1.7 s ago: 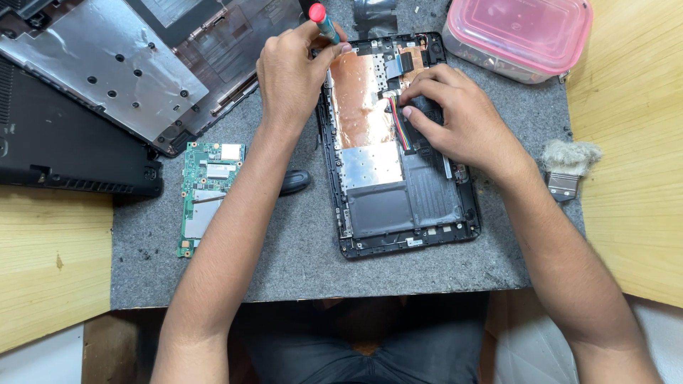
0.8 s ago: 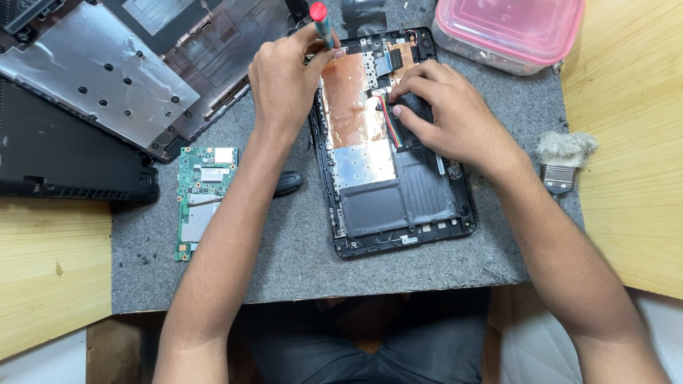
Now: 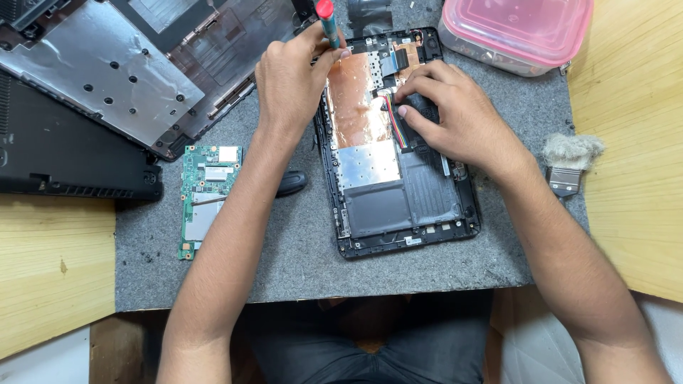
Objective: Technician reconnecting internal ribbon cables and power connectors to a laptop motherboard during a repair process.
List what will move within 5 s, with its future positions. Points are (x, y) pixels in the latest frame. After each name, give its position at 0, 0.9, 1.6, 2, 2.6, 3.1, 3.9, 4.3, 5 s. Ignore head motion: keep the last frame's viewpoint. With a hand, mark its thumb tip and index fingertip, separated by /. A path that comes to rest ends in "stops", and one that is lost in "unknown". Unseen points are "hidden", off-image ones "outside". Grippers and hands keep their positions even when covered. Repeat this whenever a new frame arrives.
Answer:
teal screwdriver with red cap: (330, 23) (319, 23) (381, 59) (385, 63) (383, 56) (386, 59) (385, 61) (384, 57) (377, 48)
left hand: (342, 49)/(337, 42) (347, 57)/(338, 54) (355, 66)/(354, 71) (361, 77)/(355, 68) (355, 71)/(350, 77) (354, 71)/(351, 76) (353, 79)/(355, 76) (357, 84)/(355, 55) (345, 73)/(356, 55)

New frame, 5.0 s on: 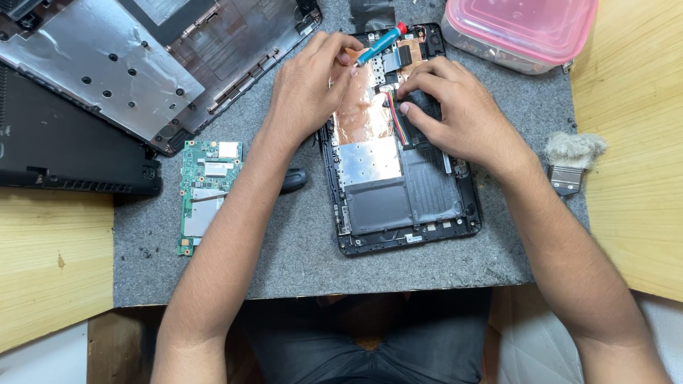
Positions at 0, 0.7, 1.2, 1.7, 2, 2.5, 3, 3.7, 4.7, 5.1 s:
left hand: (348, 68)/(359, 51) (364, 80)/(362, 54) (354, 74)/(359, 51) (364, 78)/(358, 50) (352, 71)/(358, 53) (349, 76)/(360, 54) stops

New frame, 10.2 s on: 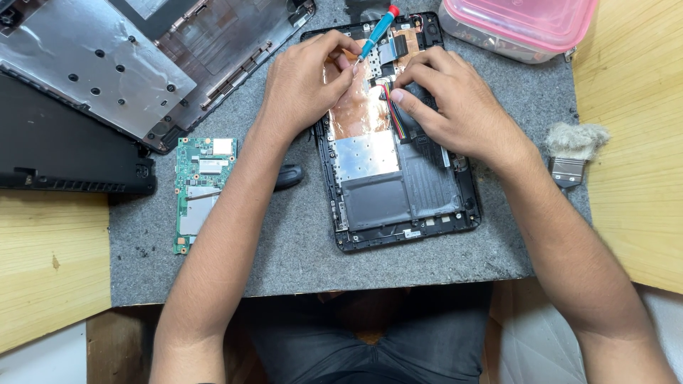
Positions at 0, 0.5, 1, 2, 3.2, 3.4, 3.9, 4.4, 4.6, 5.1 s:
multicolored battery cable with connector: (393, 109) (393, 109) (393, 107) (398, 103) (404, 104) (405, 104) (408, 103) (403, 106) (400, 107) (409, 107)
right hand: (394, 96)/(397, 90) (397, 103)/(397, 93) (392, 113)/(397, 91) (395, 106)/(405, 93) (398, 85)/(404, 78) (401, 82)/(403, 76) (417, 84)/(411, 68) (403, 83)/(398, 80) (398, 89)/(398, 86) (411, 80)/(396, 76)

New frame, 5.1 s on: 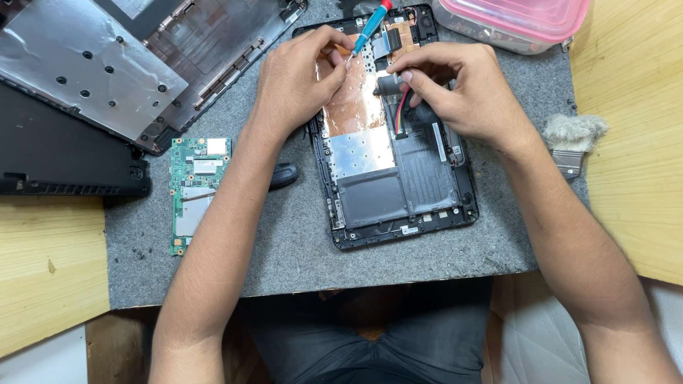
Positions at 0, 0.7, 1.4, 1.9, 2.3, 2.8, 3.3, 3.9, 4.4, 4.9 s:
multicolored battery cable with connector: (402, 102) (403, 108) (392, 102) (391, 100) (383, 106) (395, 101) (390, 116) (401, 127) (378, 141) (406, 139)
right hand: (404, 75)/(389, 71) (393, 80)/(394, 82) (392, 81)/(387, 66) (391, 93)/(395, 94) (380, 126)/(386, 118) (385, 89)/(391, 97) (388, 119)/(379, 102) (390, 129)/(387, 122) (402, 130)/(376, 133) (385, 153)/(377, 134)

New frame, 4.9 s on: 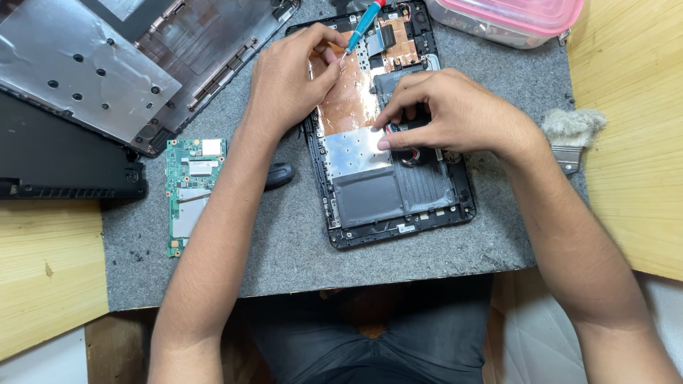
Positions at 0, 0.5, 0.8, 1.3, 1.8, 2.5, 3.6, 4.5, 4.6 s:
multicolored battery cable with connector: (401, 137) (411, 142) (410, 140) (411, 139) (411, 139) (403, 135) (385, 120) (385, 103) (385, 103)
left hand: (332, 60)/(341, 47) (333, 61)/(341, 47) (334, 61)/(341, 47) (335, 61)/(341, 47) (336, 62)/(342, 46) (337, 63)/(343, 46) (333, 62)/(341, 48) (386, 81)/(379, 86) (385, 77)/(372, 93)
right hand: (380, 151)/(372, 131) (378, 136)/(381, 129) (378, 140)/(385, 130) (378, 137)/(384, 127) (378, 135)/(383, 126) (396, 123)/(378, 117) (382, 122)/(378, 120) (381, 122)/(391, 119) (382, 121)/(389, 118)

